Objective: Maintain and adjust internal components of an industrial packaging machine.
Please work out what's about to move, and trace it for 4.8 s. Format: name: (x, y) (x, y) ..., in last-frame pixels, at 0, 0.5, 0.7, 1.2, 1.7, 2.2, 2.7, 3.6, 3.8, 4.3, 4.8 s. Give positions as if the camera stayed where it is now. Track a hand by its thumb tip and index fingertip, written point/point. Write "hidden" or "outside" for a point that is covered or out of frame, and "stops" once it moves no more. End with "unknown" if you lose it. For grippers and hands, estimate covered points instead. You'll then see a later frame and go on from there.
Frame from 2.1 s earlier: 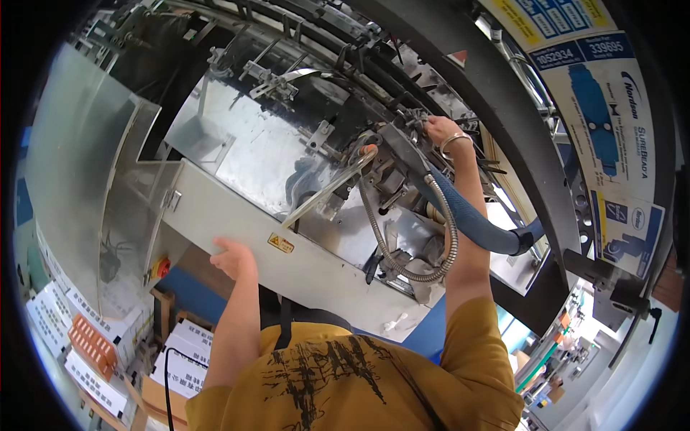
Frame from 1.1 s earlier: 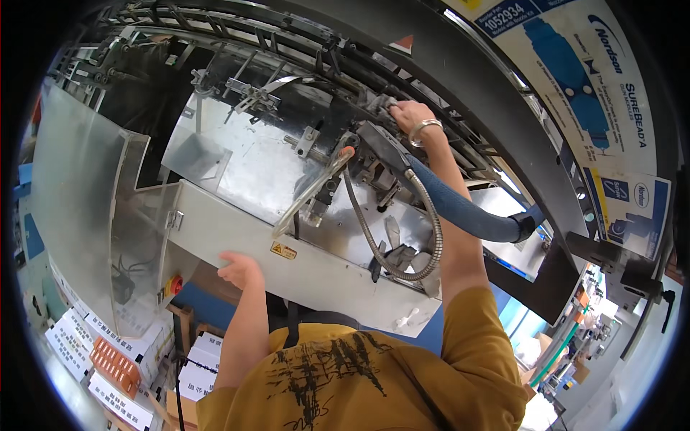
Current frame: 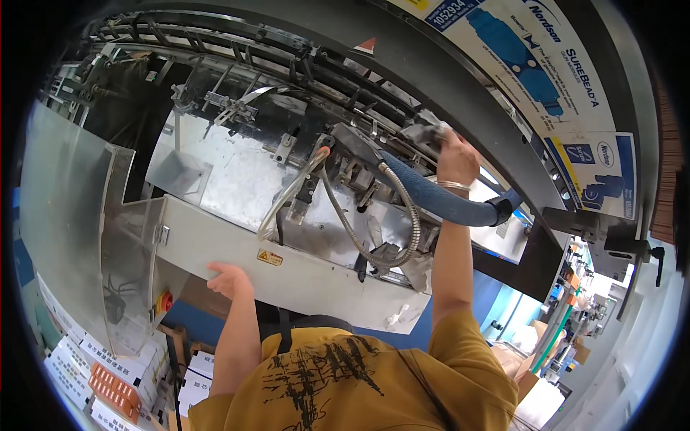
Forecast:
grey cleaning rag: (425, 129) (368, 113) (367, 114) (376, 120) (372, 118) (378, 90) (384, 64) (402, 76) (391, 71) (404, 77) (426, 80)
right hand: (444, 137)/(445, 128) (378, 115)/(374, 116) (374, 119)/(371, 121) (387, 119)/(384, 114) (375, 109)/(374, 113) (413, 141)/(408, 134) (394, 68)/(393, 59) (411, 75)/(411, 64) (395, 69)/(397, 58) (403, 80)/(413, 69) (428, 86)/(433, 80)

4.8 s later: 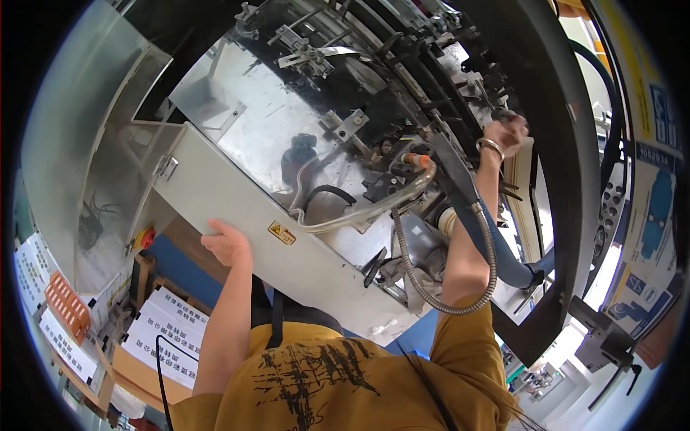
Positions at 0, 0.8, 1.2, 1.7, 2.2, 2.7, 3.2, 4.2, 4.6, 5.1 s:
grey cleaning rag: (503, 115) (486, 99) (481, 89) (483, 102) (478, 88) (501, 120) (511, 151) (489, 134) (490, 126) (486, 125)
right hand: (503, 122)/(510, 119) (491, 103)/(494, 96) (491, 94)/(493, 84) (489, 103)/(495, 102) (479, 89)/(488, 82) (501, 123)/(510, 122) (517, 162)/(524, 154) (493, 143)/(488, 131) (491, 130)/(483, 128) (488, 130)/(489, 121)

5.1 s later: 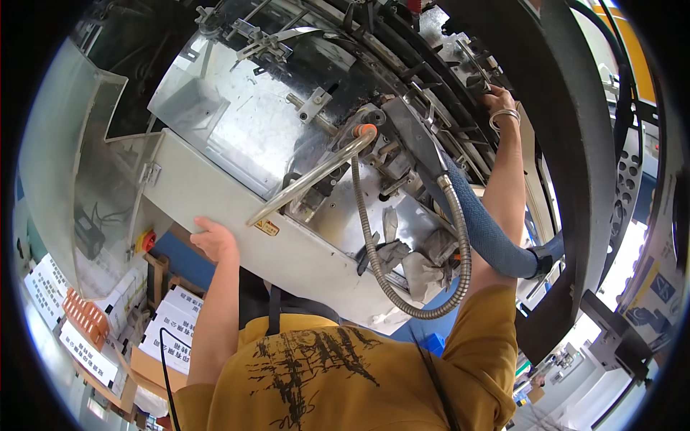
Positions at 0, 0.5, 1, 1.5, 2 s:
grey cleaning rag: (482, 93) (487, 114) (491, 135) (494, 154) (460, 147)
right hand: (484, 98)/(485, 87) (536, 139)/(543, 138) (509, 128)/(506, 122) (507, 140)/(510, 135) (474, 157)/(476, 148)

